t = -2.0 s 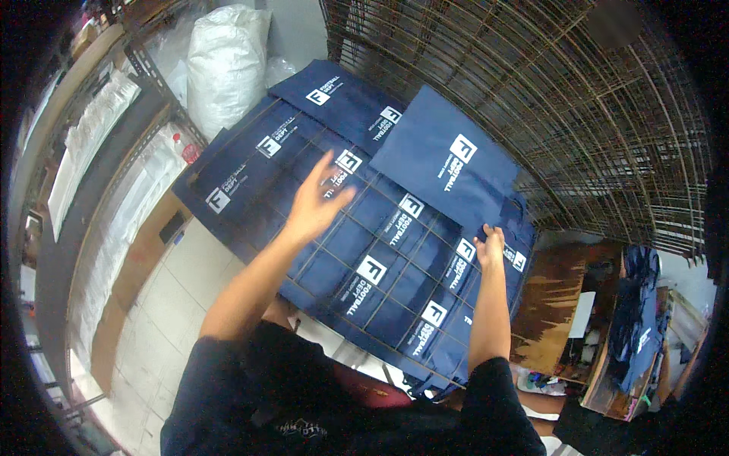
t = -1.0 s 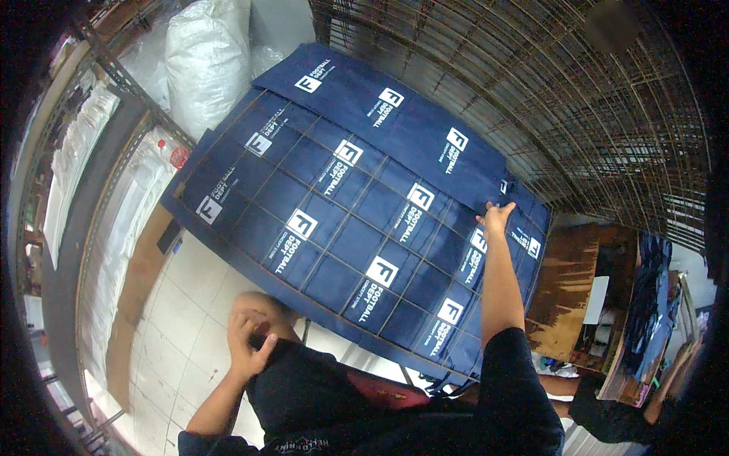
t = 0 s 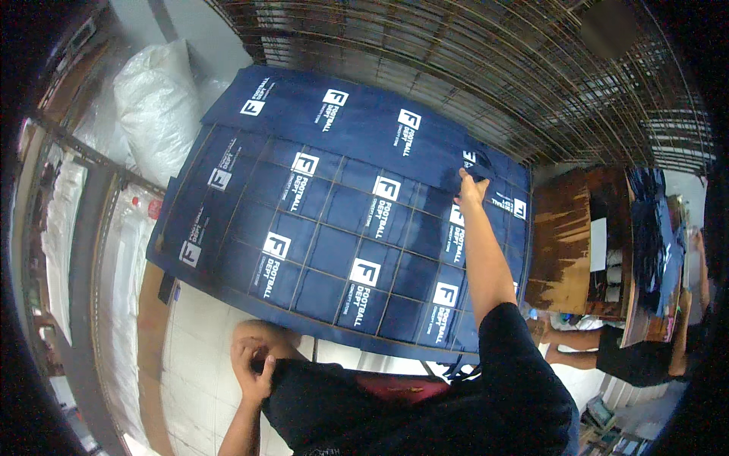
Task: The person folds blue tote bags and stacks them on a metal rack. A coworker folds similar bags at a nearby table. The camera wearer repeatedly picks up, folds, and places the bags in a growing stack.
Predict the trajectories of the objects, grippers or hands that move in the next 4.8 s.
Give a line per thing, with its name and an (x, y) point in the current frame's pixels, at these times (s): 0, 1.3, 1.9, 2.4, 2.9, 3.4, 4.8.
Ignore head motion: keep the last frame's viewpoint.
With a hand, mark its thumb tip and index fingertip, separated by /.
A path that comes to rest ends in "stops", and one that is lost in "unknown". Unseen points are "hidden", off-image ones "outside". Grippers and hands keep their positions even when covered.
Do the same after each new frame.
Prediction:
navy tote bag with white logo: hidden (663, 260) (672, 292) (683, 274) (633, 305) (453, 281) (472, 163)
left hand: (274, 356)/(265, 347) (244, 340)/(247, 335) (532, 353)/(552, 294) (643, 321)/(660, 272) unknown
right hand: (459, 171)/(489, 180) (650, 315)/(659, 302) (674, 276)/(678, 268) unknown

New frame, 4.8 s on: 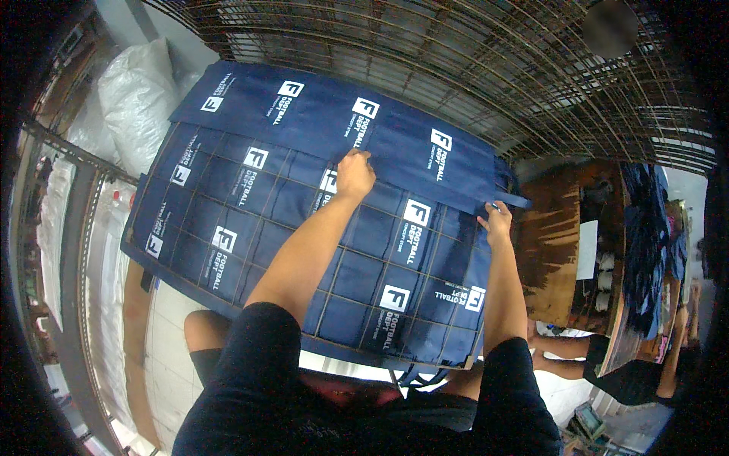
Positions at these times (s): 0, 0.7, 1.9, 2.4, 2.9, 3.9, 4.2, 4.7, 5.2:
navy tote bag with white logo: hidden hidden (692, 271) (528, 391) (510, 204) (210, 157) (204, 156) (211, 147) (211, 147)
left hand: (366, 164)/(368, 153) (369, 250)/(370, 227) (415, 417)/(431, 395) outside/(609, 408) unknown
right hand: (487, 204)/(491, 200) (498, 223)/(510, 217) unknown

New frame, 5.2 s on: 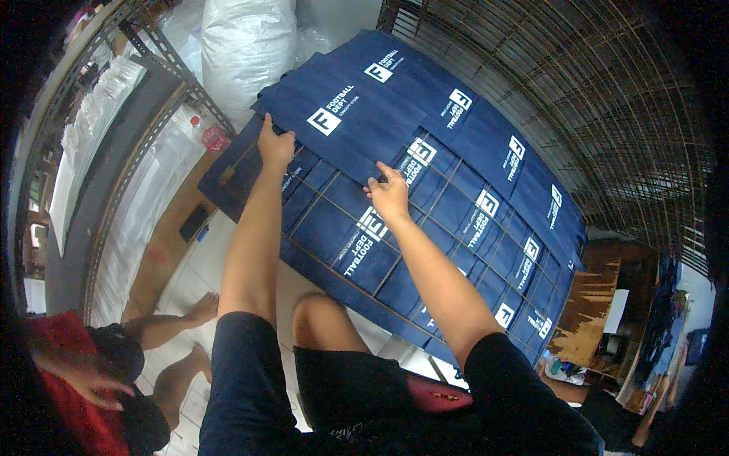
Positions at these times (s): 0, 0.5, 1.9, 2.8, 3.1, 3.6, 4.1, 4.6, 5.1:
navy tote bag with white logo: hidden hidden (669, 366) hidden hidden (657, 391) (663, 304) (526, 292) (470, 181)
left hand: (290, 132)/(266, 114) (285, 134)/(262, 114) (356, 299)/(350, 268) (577, 387)/(568, 383) (566, 392)/(554, 412) (639, 341)/(641, 321) unknown
right hand: (372, 179)/(378, 164) (369, 183)/(383, 170) (658, 374)/(664, 373) unknown

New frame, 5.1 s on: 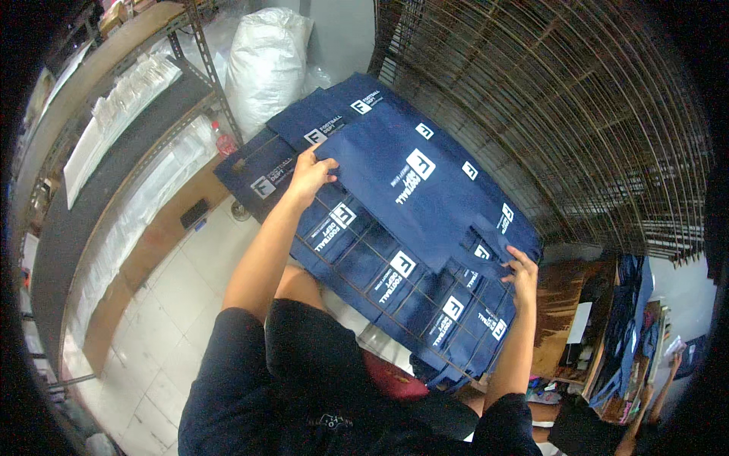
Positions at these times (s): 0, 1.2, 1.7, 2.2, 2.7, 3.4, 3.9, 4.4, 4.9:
navy tote bag with white logo: (410, 178) (381, 173) stops
navy tote bag with white logo: hidden hidden hidden hidden (634, 331) (634, 331) (630, 332) (647, 363) (509, 350)
left hand: (338, 164)/(335, 146) (323, 168)/(311, 155) (320, 168)/(308, 156) (319, 167)/(306, 154) (333, 218)/(323, 191) (393, 333)/(394, 313) (430, 380)/(436, 362) (457, 417)/(464, 401) (428, 321)/(446, 332)
right hand: (511, 262)/(507, 249) (467, 238)/(468, 225) (466, 235)/(467, 223) (463, 235)/(466, 224) (498, 304)/(508, 300) (619, 361)/(624, 356) (634, 374)/(634, 370) unknown

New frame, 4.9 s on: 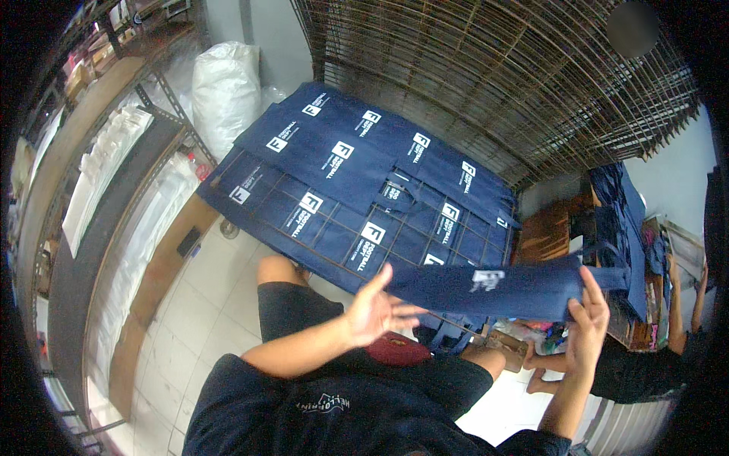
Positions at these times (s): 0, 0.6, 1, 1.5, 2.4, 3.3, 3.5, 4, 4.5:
navy tote bag with white logo: (490, 285) (417, 172) (399, 192) (394, 191) stops
navy tote bag with white logo: hidden hidden hidden hidden hidden (640, 265) (640, 270) (624, 311) (489, 315)
left hand: (385, 262)/(415, 277) (349, 181)/(341, 166) (341, 199)/(333, 186) (338, 200)/(328, 188) (332, 197)/(322, 185) (357, 305)/(356, 291) (383, 310)/(382, 294) (511, 302)/(509, 327) (390, 257)/(441, 276)
right hand: (573, 302)/(583, 268) (455, 234)/(470, 213) (433, 240)/(446, 222) (440, 229)/(457, 222) (463, 235)/(470, 235) (626, 303)/(632, 297) (633, 304)/(635, 301) (639, 377)/(651, 370) (567, 346)/(589, 313)

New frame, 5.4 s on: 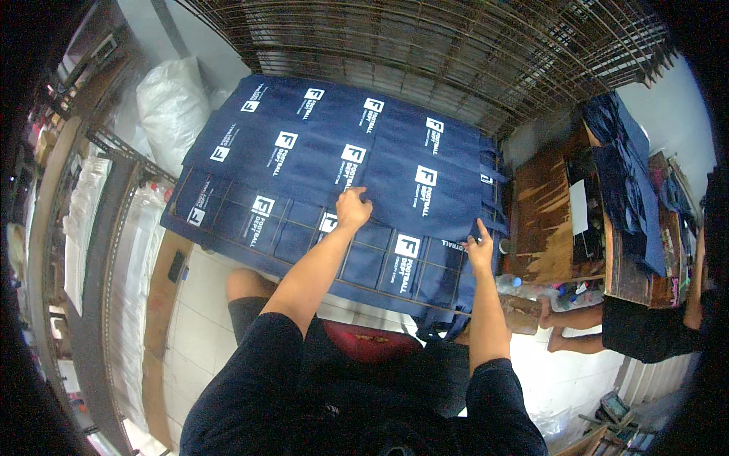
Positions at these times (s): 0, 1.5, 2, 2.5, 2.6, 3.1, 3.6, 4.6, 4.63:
navy tote bag with white logo: hidden (657, 209) (653, 205) (647, 234) (616, 222) (413, 222) (354, 142) (205, 210) (205, 210)
left hand: (367, 200)/(362, 189) (335, 287)/(333, 267) (308, 312)/(303, 292) (452, 360)/(476, 294) (484, 364)/(502, 275) (324, 209)/(362, 214) (259, 47)/(289, 79) (185, 237)/(173, 231) (184, 236)/(171, 229)
right hand: (470, 239)/(477, 219) (649, 273)/(656, 271) (646, 248)/(650, 241) (674, 173)/(667, 164) (658, 155)/(655, 144) (596, 57)/(598, 27) (415, 268)/(378, 264) (242, 248)/(253, 228) (242, 248)/(253, 228)

